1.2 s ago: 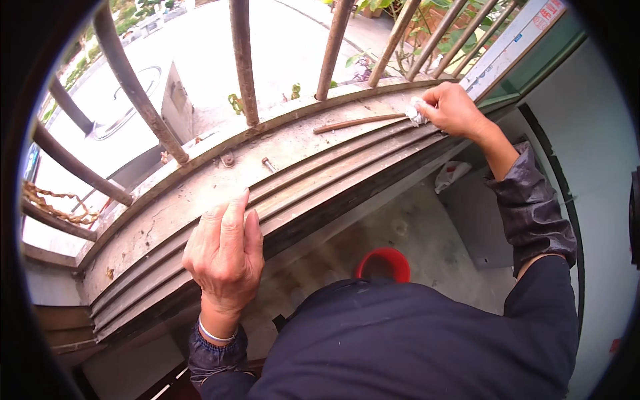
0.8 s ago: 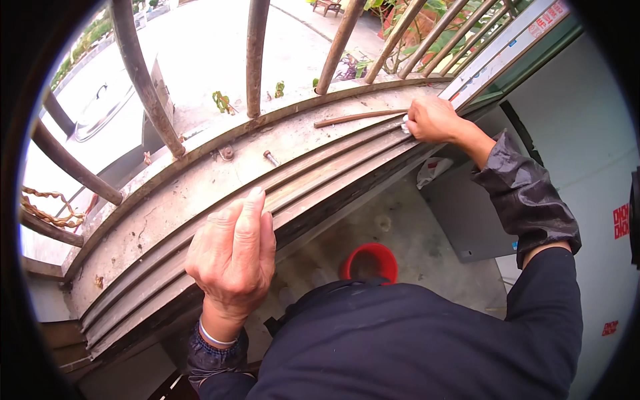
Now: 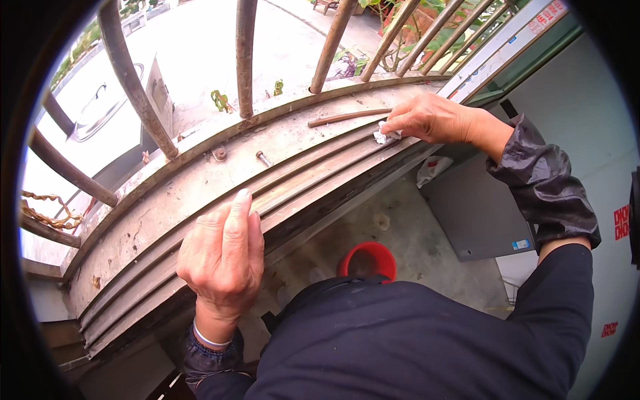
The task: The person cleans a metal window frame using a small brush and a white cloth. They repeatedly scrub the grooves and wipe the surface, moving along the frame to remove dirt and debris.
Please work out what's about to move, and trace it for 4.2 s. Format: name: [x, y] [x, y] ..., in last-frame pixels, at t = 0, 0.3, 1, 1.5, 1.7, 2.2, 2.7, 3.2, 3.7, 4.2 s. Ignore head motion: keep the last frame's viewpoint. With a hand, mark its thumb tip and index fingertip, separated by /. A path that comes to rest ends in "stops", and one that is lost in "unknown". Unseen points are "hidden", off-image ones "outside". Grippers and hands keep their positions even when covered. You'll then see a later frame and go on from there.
small crumpled white cloth: [386, 134] [379, 136] [383, 136] [346, 72] [379, 75] [415, 122] [383, 139] [361, 150] [308, 175] [161, 254]
left hand: [248, 212]/[243, 190] [239, 207]/[237, 186] [228, 209]/[229, 192] [239, 209]/[238, 191] [240, 209]/[239, 191] [252, 213]/[254, 201] [261, 220]/[262, 210] [257, 217]/[260, 205] [127, 274]/[120, 257] [96, 290]/[78, 275]
right hand: [404, 132]/[386, 131] [396, 134]/[381, 131] [391, 133]/[383, 135] [355, 63]/[352, 59] [387, 66]/[388, 65] [424, 116]/[426, 116] [388, 131]/[392, 131] [370, 145]/[368, 142] [323, 171]/[319, 166] [172, 242]/[167, 240]

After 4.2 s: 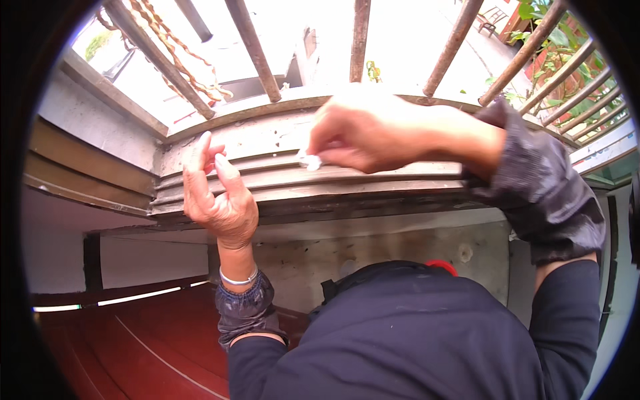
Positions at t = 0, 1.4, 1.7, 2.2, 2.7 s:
small crumpled white cloth: [310, 160] [470, 167] [467, 166] [484, 144] [503, 123]
left hand: [216, 158]/[205, 135] [203, 159]/[204, 140] [205, 160]/[208, 140] [203, 163]/[205, 143] [212, 165]/[215, 146]
right hand: [328, 155]/[322, 152] [478, 166]/[470, 159] [478, 164]/[463, 161] [482, 141]/[476, 134] [513, 128]/[513, 124]

